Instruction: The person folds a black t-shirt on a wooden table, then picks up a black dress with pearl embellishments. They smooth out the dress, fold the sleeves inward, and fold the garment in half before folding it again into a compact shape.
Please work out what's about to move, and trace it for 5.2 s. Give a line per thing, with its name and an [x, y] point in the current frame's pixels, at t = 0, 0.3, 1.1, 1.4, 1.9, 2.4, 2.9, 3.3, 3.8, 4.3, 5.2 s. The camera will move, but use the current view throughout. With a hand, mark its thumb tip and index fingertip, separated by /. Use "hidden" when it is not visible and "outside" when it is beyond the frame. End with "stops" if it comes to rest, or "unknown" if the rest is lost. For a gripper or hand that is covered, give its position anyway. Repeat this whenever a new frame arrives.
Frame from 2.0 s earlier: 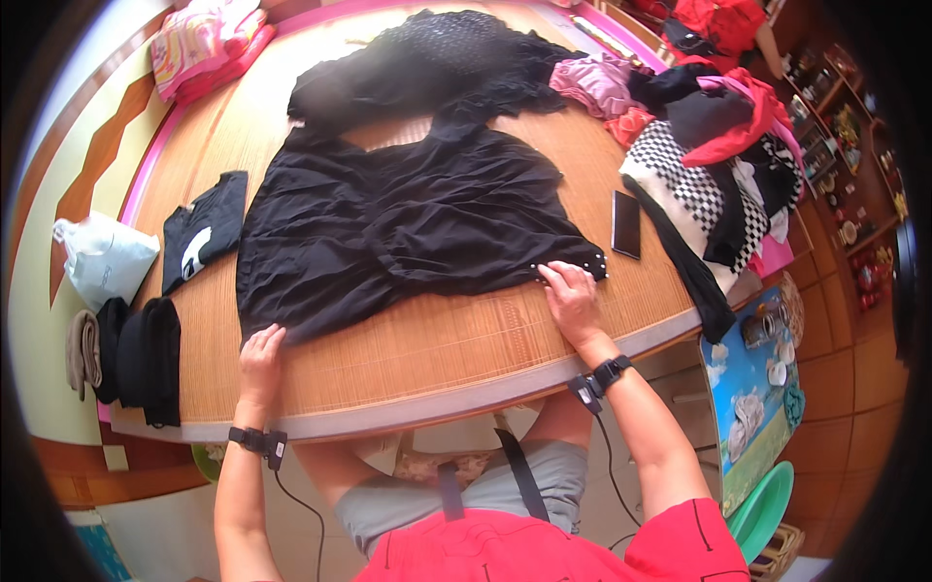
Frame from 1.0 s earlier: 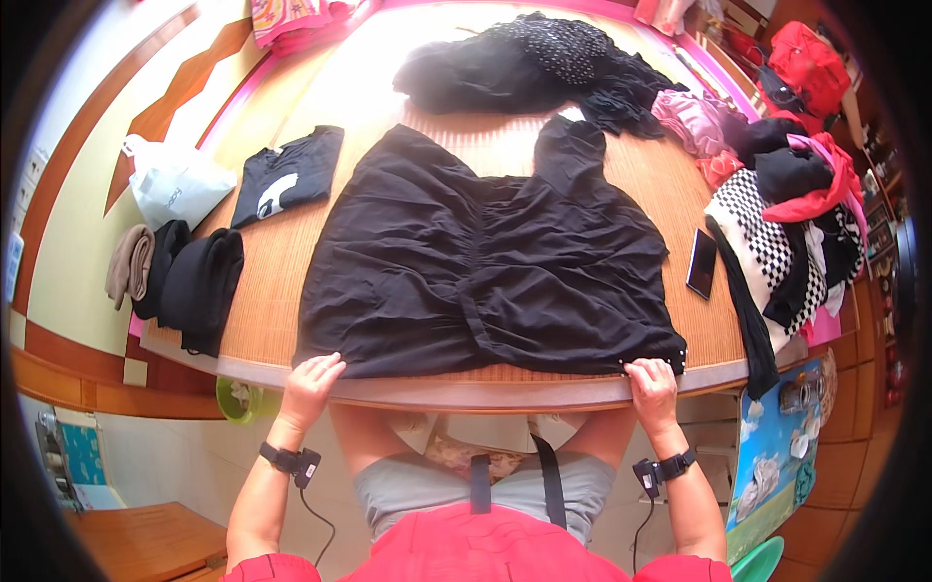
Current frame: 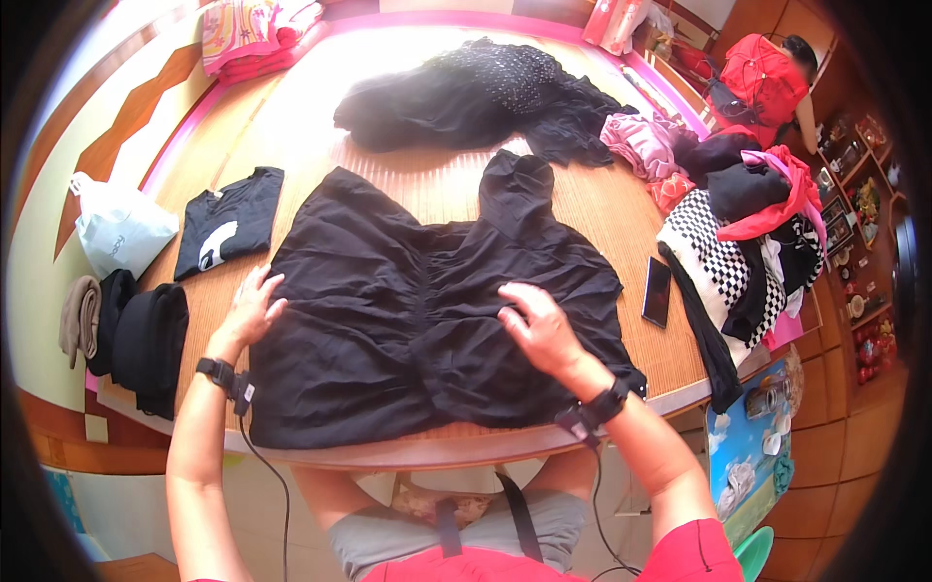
black dress with pearl-studded shoulders: [434, 320] [444, 320] [436, 331] [437, 308] [443, 349] [432, 352] [433, 355] [427, 354] [431, 319] [442, 315] [421, 315]
left hand: [285, 305]/[283, 275] [332, 237]/[339, 209] [340, 198]/[350, 185] [305, 210]/[310, 194] [284, 357]/[291, 339] [275, 363]/[279, 353] [253, 339]/[258, 328] [264, 340]/[265, 328] [283, 187]/[281, 181] [313, 173]/[314, 166] [342, 293]/[330, 251]
right hand: [505, 316]/[508, 289] [555, 213]/[565, 198] [535, 176]/[541, 170] [601, 177]/[596, 157] [616, 358]/[620, 333] [621, 364]/[621, 340] [637, 339]/[642, 317] [638, 317]/[635, 294] [629, 165]/[631, 161] [604, 173]/[608, 173] [370, 192]/[380, 178]

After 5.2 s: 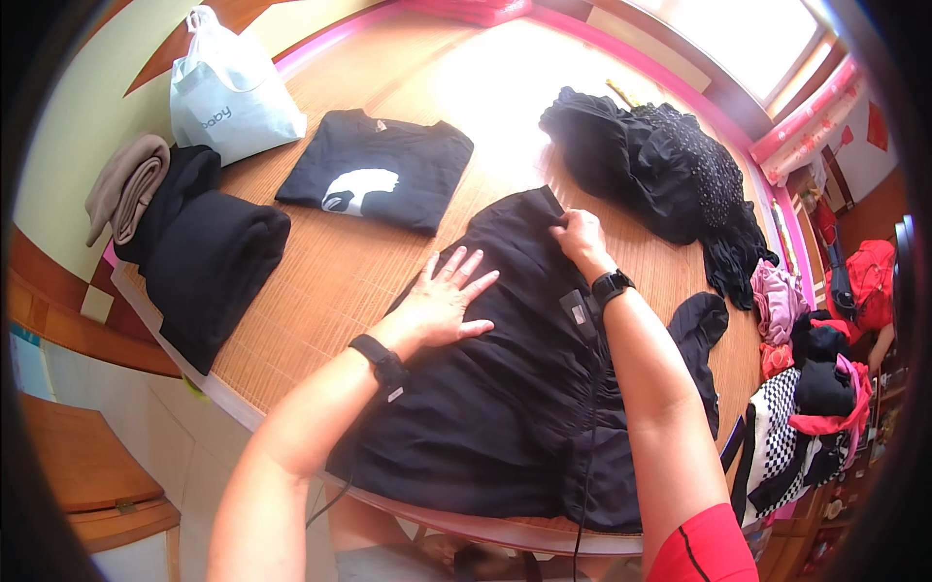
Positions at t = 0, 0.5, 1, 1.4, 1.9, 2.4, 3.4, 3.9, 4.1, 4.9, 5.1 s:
black dress with pearl-studded shoulders: [553, 386] [540, 392] [533, 408] [531, 411] [525, 413] [535, 423] [537, 412] [551, 399] [547, 405] [553, 411] [539, 407]
left hand: [488, 327]/[494, 271] [451, 287]/[436, 250] [433, 287]/[428, 255] [443, 270]/[462, 252] [454, 259]/[451, 257] [465, 377]/[503, 319] [453, 260]/[460, 256] [478, 223]/[483, 214] [454, 243]/[464, 238] [439, 453]/[445, 438] [431, 441]/[439, 436]
right hand: [552, 222]/[566, 212] [604, 243]/[598, 241] [545, 423]/[542, 416] [640, 363]/[637, 353] [614, 424]/[618, 418] [596, 433]/[605, 427] [538, 401]/[533, 389] [628, 297]/[624, 292] [492, 455]/[481, 435] [682, 310]/[718, 302] [678, 311]/[702, 307]

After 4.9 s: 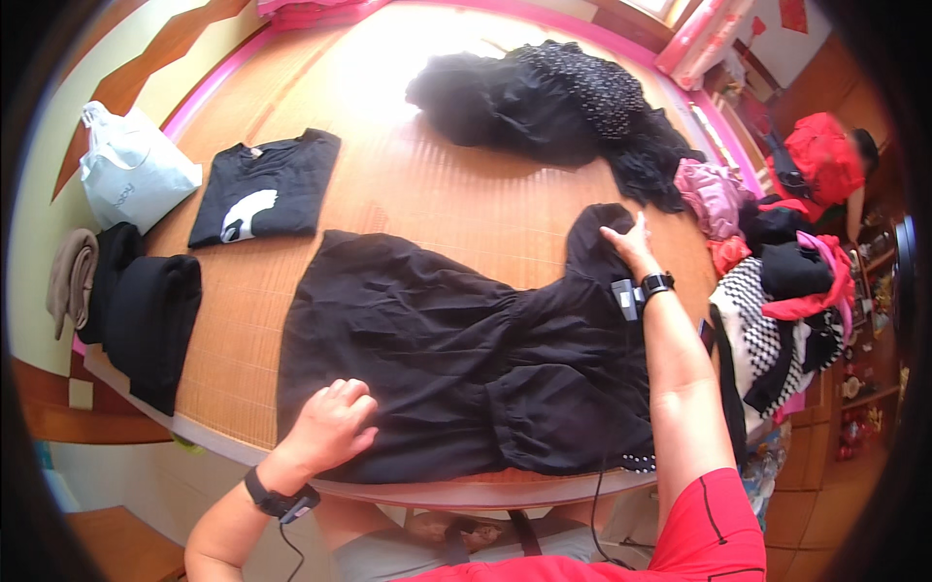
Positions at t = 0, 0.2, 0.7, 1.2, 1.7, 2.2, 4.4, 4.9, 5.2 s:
black dress with pearl-studded shoulders: [481, 364] [467, 364] [492, 381] [511, 392] [572, 408] [578, 390] [564, 392] [581, 403] [573, 398]
left hand: [372, 430]/[369, 414] [360, 420]/[364, 413] [301, 329]/[312, 320] [285, 382]/[290, 373] [592, 474]/[637, 413] [626, 360]/[635, 341] [579, 467]/[575, 453] [638, 431]/[631, 429] [606, 429]/[606, 426]
right hand: [602, 230]/[642, 211] [600, 232]/[627, 222] [717, 291]/[718, 271] [659, 429]/[668, 408] [642, 456]/[670, 435] [658, 364]/[656, 355] [653, 389]/[643, 381] [622, 435]/[628, 409] [630, 434]/[626, 422]

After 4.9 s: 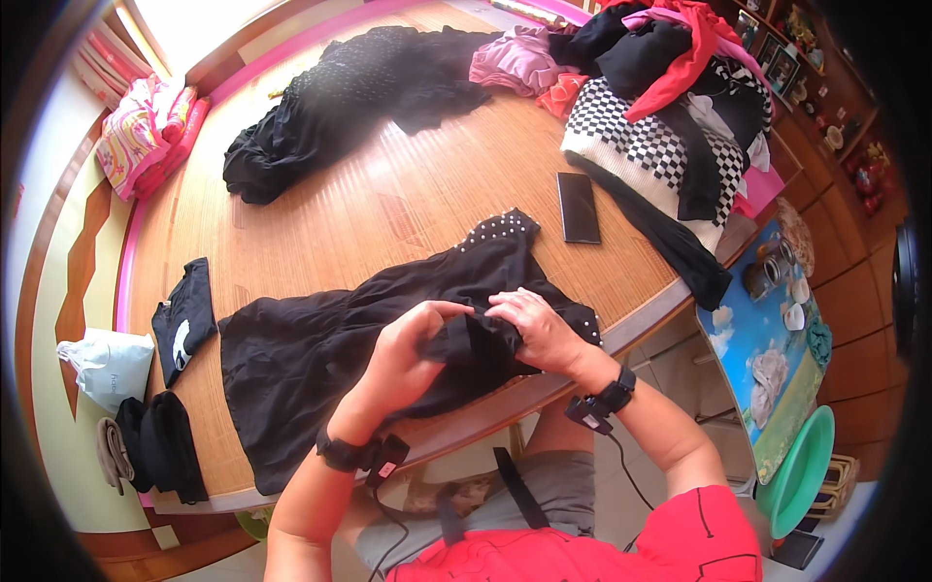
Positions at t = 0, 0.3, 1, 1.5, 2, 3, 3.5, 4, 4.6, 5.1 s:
black dress with pearl-studded shoulders: [393, 342] [393, 340] [391, 350] [391, 345] [398, 341] [401, 343] [368, 357] [329, 372] [303, 372] [293, 389]
left hand: [449, 341]/[426, 344] [424, 354]/[424, 351] [431, 332]/[410, 292] [438, 334]/[440, 322] [447, 315]/[450, 281] [477, 316]/[474, 276] [301, 440]/[281, 412] [270, 464]/[255, 455] [265, 437]/[253, 433] [240, 419]/[243, 410]
right hand: [514, 342]/[492, 316] [520, 337]/[505, 328] [510, 303]/[521, 303] [504, 290]/[516, 287] [462, 322]/[460, 286] [552, 356]/[561, 319] [441, 330]/[442, 289] [418, 330]/[414, 296] [273, 409]/[268, 402] [252, 333]/[258, 328]

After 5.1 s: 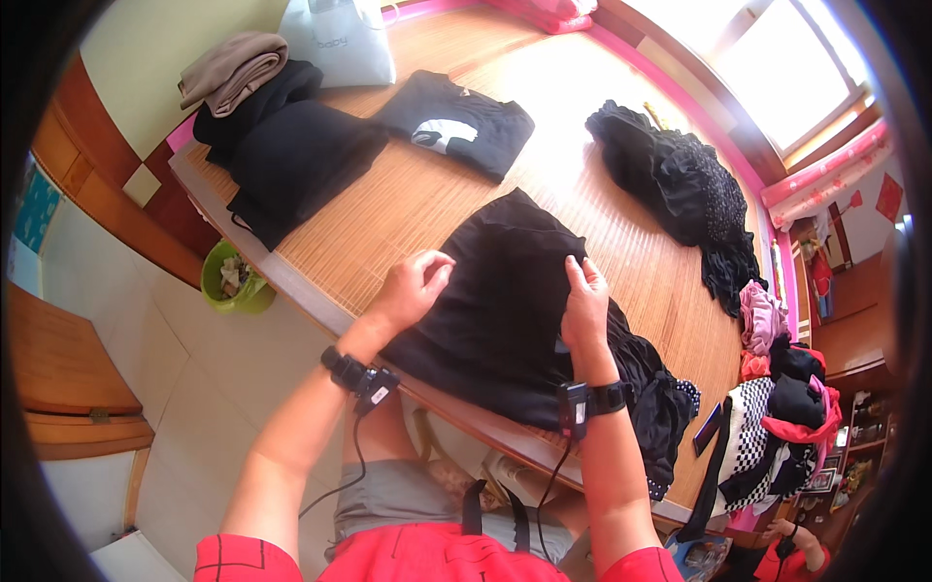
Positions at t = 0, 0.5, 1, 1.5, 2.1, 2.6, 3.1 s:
black dress with pearl-studded shoulders: [539, 327] [553, 330] [554, 335] [551, 333] [570, 347] [572, 356] [576, 359]
left hand: [446, 268]/[450, 262] [484, 247]/[482, 251] [486, 267]/[487, 248] [461, 317]/[467, 261] [441, 314]/[453, 294] [443, 328]/[457, 314] [451, 270]/[478, 252]
right hand: [567, 257]/[562, 253] [482, 329]/[489, 300] [529, 334]/[528, 296] [507, 350]/[503, 326] [596, 363]/[608, 342] [588, 368]/[603, 341] [581, 352]/[593, 334]

